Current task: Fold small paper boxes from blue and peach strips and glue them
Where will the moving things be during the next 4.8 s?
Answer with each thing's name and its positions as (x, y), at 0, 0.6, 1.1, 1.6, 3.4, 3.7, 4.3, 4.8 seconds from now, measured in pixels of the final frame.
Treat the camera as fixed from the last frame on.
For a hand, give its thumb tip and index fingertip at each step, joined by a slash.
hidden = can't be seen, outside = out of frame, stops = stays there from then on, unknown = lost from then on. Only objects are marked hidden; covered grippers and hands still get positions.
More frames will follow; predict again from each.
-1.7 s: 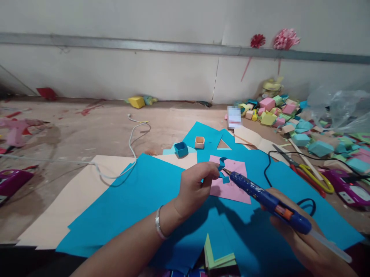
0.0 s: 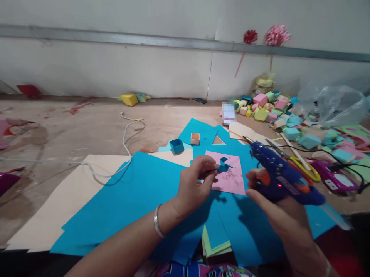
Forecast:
blue hot glue gun: (282, 174) (263, 168) (260, 168) (256, 165) (270, 199) (268, 198) (266, 196) (265, 197)
small folded blue paper strip: (223, 165) (232, 178) (232, 181) (231, 179) (219, 170) (221, 169) (223, 169) (225, 171)
left hand: (215, 173)/(215, 166) (223, 185)/(227, 175) (224, 185)/(226, 174) (231, 189)/(229, 176) (214, 173)/(222, 168) (215, 174)/(222, 168) (216, 174)/(225, 172) (217, 174)/(227, 175)
right hand: (250, 187)/(249, 178) (229, 178)/(234, 175) (228, 184)/(233, 176) (231, 181)/(236, 171) (259, 204)/(260, 205) (256, 207)/(259, 206) (255, 206)/(262, 207) (255, 205)/(264, 211)

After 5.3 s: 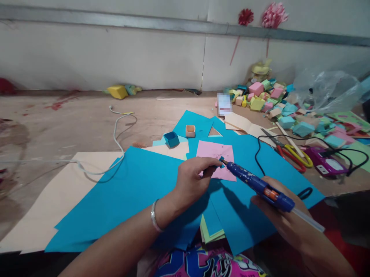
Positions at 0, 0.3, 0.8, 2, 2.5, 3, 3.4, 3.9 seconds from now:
blue hot glue gun: (259, 185) (259, 186) (260, 186) (248, 158) (252, 161) (256, 164) (252, 165) (260, 159)
small folded blue paper strip: (221, 161) (221, 161) (222, 162) (223, 169) (224, 172) (226, 173) (225, 176) (221, 166)
left hand: (214, 166)/(223, 166) (213, 167)/(222, 165) (214, 167)/(224, 168) (220, 175)/(222, 156) (218, 176)/(225, 162) (223, 175)/(224, 165) (224, 176)/(224, 166) (224, 171)/(218, 167)
right hand: (251, 195)/(259, 199) (251, 194)/(259, 199) (253, 195)/(260, 199) (226, 175)/(233, 161) unknown

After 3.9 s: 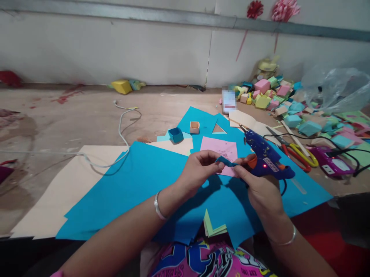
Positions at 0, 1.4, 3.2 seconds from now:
blue hot glue gun: (265, 156) (255, 157) (256, 189)
small folded blue paper strip: (225, 162) (231, 171) (218, 157)
left hand: (228, 167)/(222, 162) (229, 174)/(236, 170) (216, 160)/(220, 154)
right hand: (238, 164)/(241, 162) (235, 167)/(237, 162) (248, 204)/(248, 198)

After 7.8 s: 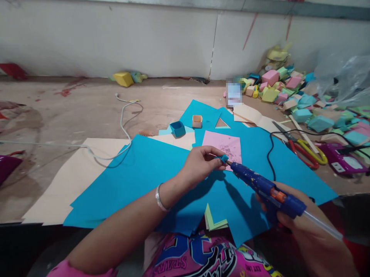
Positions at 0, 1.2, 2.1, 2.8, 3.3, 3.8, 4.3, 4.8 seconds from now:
blue hot glue gun: (267, 190) (270, 186) (271, 188) (275, 181) (287, 186) (300, 192) (275, 184) (271, 183)
right hand: (271, 209)/(265, 188) (273, 203)/(265, 189) (274, 205)/(265, 188) (282, 197)/(263, 192) unknown

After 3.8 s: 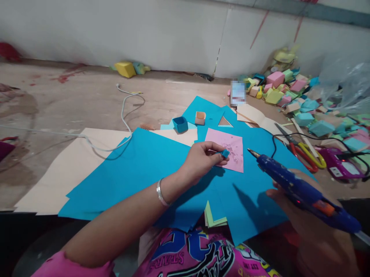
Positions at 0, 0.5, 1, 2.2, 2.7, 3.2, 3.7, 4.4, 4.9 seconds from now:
blue hot glue gun: (302, 194) (276, 185) (272, 183) (240, 150) (237, 155) (233, 162) stops
small folded blue paper strip: (225, 154) (226, 154) (225, 156) (242, 186) (235, 170) (226, 147) (225, 147) (227, 146) (228, 147)
blue paper box: (180, 125) (180, 125) (180, 125) (180, 125) (179, 123) (244, 131) (244, 142) (243, 142) (241, 144)
left hand: (229, 157)/(225, 153) (230, 156)/(227, 153) (229, 158)/(227, 156) (243, 190)/(248, 187) (237, 177)/(242, 169) (229, 152)/(225, 146) (224, 148)/(225, 145) (223, 145)/(227, 144) (224, 147)/(228, 149)
right hand: (271, 193)/(277, 186) (256, 179)/(264, 187) (258, 181)/(267, 192) (249, 158)/(243, 146) (186, 125)/(188, 126) (251, 138)/(247, 137) (247, 155)/(242, 151) (241, 155)/(240, 150) (238, 160)/(237, 151)

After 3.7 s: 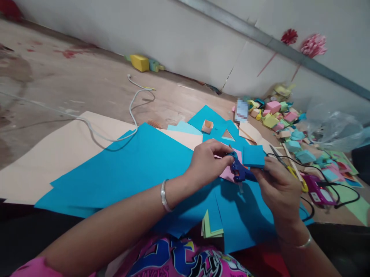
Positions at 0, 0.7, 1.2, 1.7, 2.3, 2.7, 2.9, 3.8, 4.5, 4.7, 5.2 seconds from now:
small folded blue paper strip: (233, 158) (236, 157) (236, 158) (234, 159) (237, 159) (236, 159) (237, 159) (230, 153) stops
blue paper box: (253, 156) (249, 156) (248, 158) (246, 159) (250, 161) (247, 161) (247, 162) (241, 161) stops
left hand: (232, 159)/(233, 156) (233, 156)/(236, 155) (233, 158)/(235, 160) (230, 159)/(233, 164) (234, 161)/(238, 164) (233, 161)/(235, 167) (234, 161)/(234, 168) (231, 165)/(236, 146) (234, 165)/(234, 147) (232, 168)/(231, 145) (227, 162)/(235, 152)
right hand: (252, 169)/(248, 165) (245, 168)/(244, 164) (241, 172)/(241, 164) (239, 178)/(235, 176) (243, 180)/(252, 190) (241, 182)/(260, 195) (241, 182)/(259, 196) (242, 169)/(238, 168) (241, 171)/(236, 173) (241, 171)/(239, 173) (238, 170)/(235, 171)

